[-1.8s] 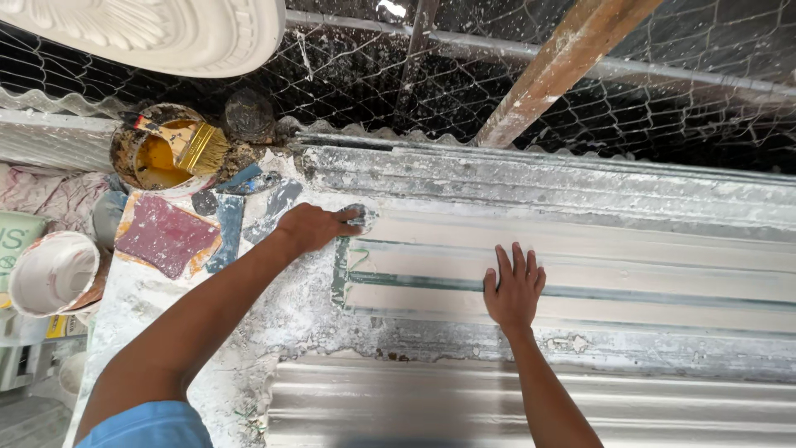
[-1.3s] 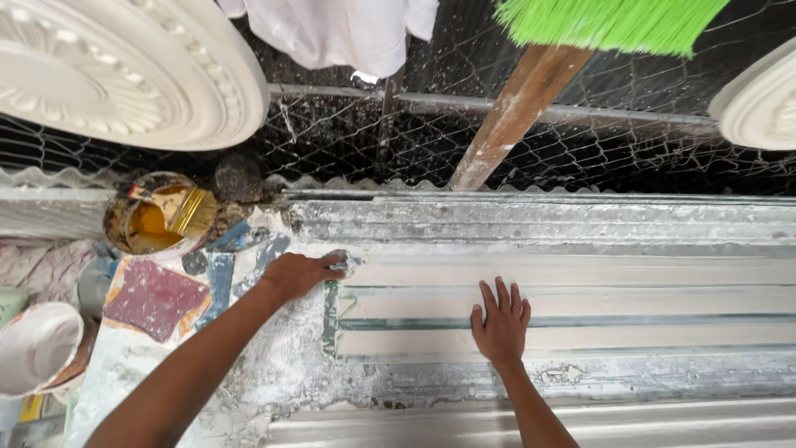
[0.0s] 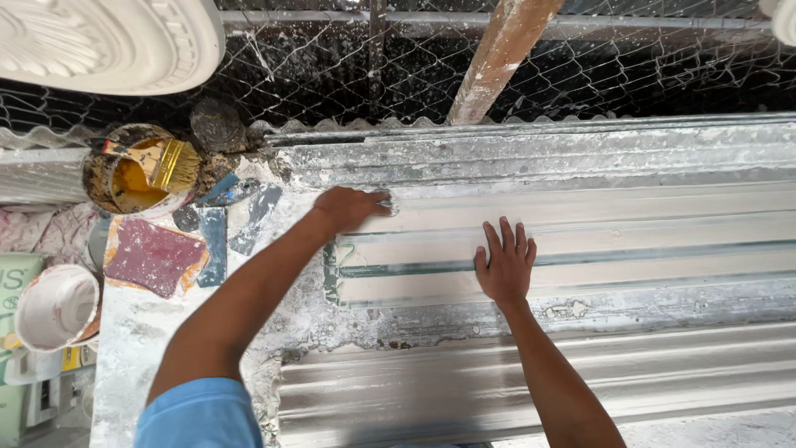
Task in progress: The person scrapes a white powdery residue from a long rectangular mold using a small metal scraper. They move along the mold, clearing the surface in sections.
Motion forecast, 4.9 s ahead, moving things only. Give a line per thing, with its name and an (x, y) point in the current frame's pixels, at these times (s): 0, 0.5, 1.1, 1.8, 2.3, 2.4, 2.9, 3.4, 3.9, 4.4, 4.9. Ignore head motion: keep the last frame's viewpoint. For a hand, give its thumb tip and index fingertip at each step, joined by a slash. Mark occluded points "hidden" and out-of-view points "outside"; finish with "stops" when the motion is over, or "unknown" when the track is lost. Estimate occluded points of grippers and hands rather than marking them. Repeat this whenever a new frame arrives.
small metal scraper: (381, 202) (410, 197) (355, 207) (429, 205) (456, 201) (453, 204) (453, 210) (482, 208) (498, 211) (515, 208) (521, 211)
left hand: (357, 211)/(385, 214) (395, 211)/(418, 214) (329, 217)/(367, 219) (409, 211)/(435, 218) (444, 212)/(459, 215) (434, 208)/(458, 217) (436, 214)/(454, 225) (463, 214)/(486, 221) (468, 213)/(498, 220) (490, 212)/(513, 217) (512, 216)/(532, 223)
right hand: (480, 249)/(486, 225) (483, 250)/(489, 227) (479, 252)/(486, 228) (475, 255)/(482, 232) (478, 256)/(485, 232) (479, 257)/(485, 234) (482, 257)/(489, 234) (504, 260)/(514, 234) (618, 258)/(641, 234) (612, 262)/(639, 231) (609, 264)/(635, 235)

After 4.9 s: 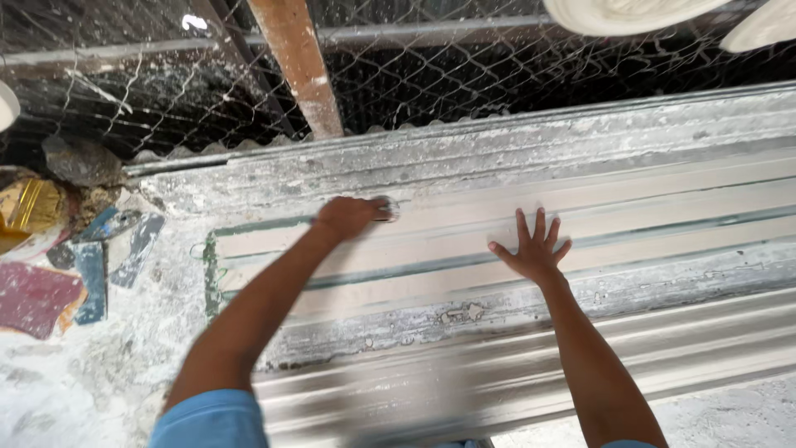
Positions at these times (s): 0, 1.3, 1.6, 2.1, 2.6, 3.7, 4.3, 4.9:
small metal scraper: (382, 208) (402, 198) (406, 209) (405, 203) (431, 199) (439, 193) (455, 196) (440, 196)
left hand: (372, 215)/(396, 218) (381, 208)/(408, 208) (392, 214)/(412, 217) (390, 211)/(414, 212) (413, 205)/(437, 209) (423, 196)/(451, 195) (443, 200)/(465, 202) (420, 201)/(445, 201)
right hand: (491, 246)/(520, 210) (488, 247)/(516, 210) (488, 247)/(516, 211) (476, 244)/(504, 208) (532, 238)/(556, 201) (563, 238)/(599, 198) (558, 239)/(594, 200) (559, 241)/(592, 202)

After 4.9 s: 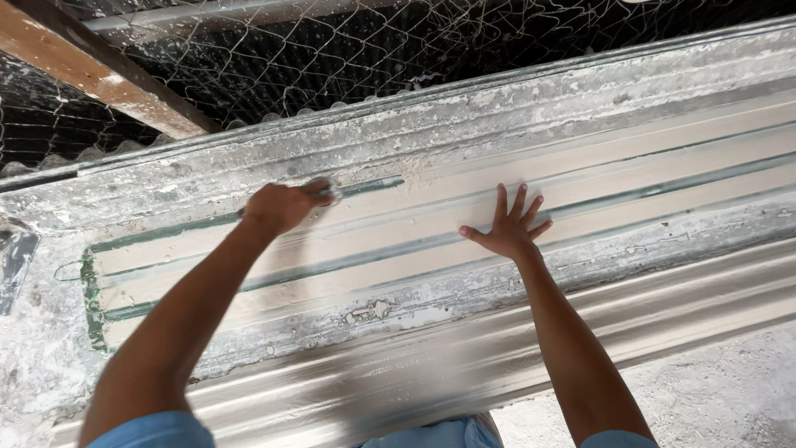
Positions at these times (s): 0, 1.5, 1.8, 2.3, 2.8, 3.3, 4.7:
small metal scraper: (323, 192) (249, 215) (356, 193) (391, 184) (366, 184) (371, 181) (375, 189)
left hand: (298, 199)/(332, 197) (238, 230)/(271, 214) (354, 209)/(353, 186) (381, 203)/(386, 185) (339, 196)/(371, 193) (359, 193)/(383, 191) (357, 201)/(381, 201)
right hand: (463, 232)/(503, 186) (461, 234)/(501, 188) (458, 232)/(498, 186) (452, 235)/(493, 189) (445, 235)/(487, 189) stops

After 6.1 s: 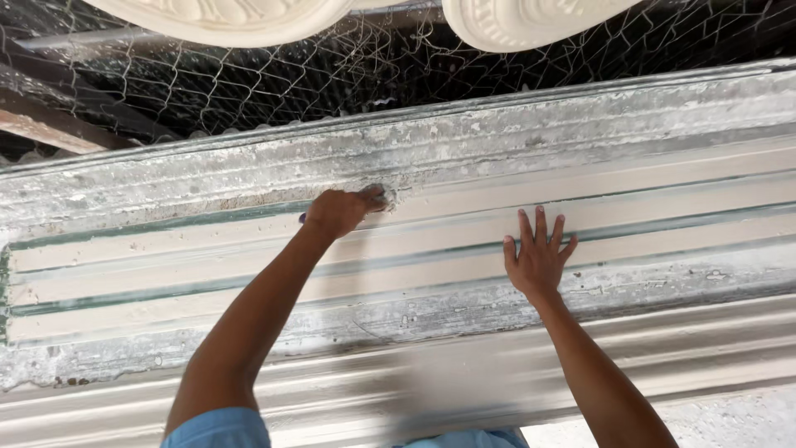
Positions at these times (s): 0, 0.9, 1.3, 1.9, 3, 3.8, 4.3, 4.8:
small metal scraper: (376, 198) (385, 194) (370, 192) (391, 191) (428, 183) (379, 201) (412, 190) (449, 186)
left hand: (359, 201)/(389, 199) (369, 205)/(391, 206) (349, 201)/(374, 190) (377, 201)/(396, 195) (414, 190)/(438, 184) (372, 217)/(383, 198) (393, 198)/(423, 200) (436, 201)/(463, 192)
right hand: (507, 235)/(522, 209) (489, 242)/(516, 209) (487, 243)/(513, 211) (483, 244)/(508, 211) (479, 245)/(504, 212) (476, 246)/(499, 213) (483, 241)/(507, 209) (604, 235)/(630, 203)

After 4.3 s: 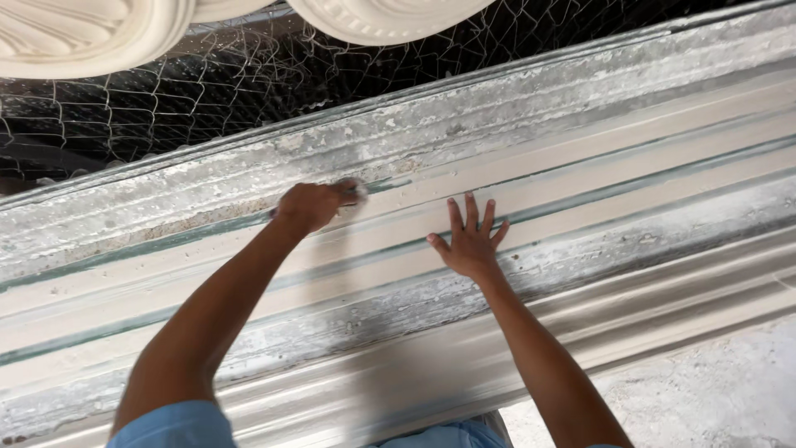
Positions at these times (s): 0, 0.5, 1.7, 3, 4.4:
small metal scraper: (352, 193) (390, 185) (473, 171) (453, 171) (471, 170)
left hand: (333, 203)/(365, 202) (378, 201)/(405, 189) (451, 177)/(474, 163) (434, 179)/(461, 181) (450, 178)/(483, 177)
right hand: (430, 236)/(452, 202) (547, 218)/(571, 184) (559, 222)/(582, 182) (550, 225)/(574, 187) (544, 225)/(567, 186)

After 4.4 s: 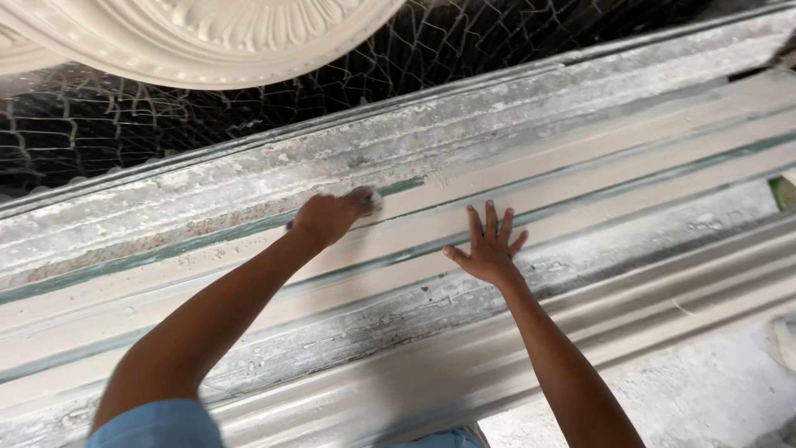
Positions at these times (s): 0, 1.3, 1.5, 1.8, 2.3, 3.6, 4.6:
small metal scraper: (364, 200) (416, 183) (483, 161) (437, 183) (429, 185) (473, 178) (508, 157)
left hand: (342, 210)/(378, 206) (411, 200)/(420, 182) (475, 173)/(489, 163) (436, 195)/(453, 186) (426, 197)/(443, 187) (455, 195)/(481, 184) (490, 171)/(506, 163)
right hand: (444, 251)/(470, 209) (588, 208)/(613, 174) (592, 205)/(615, 169) (588, 213)/(613, 172) (590, 210)/(614, 169) (586, 212)/(610, 170) (583, 213)/(609, 172)

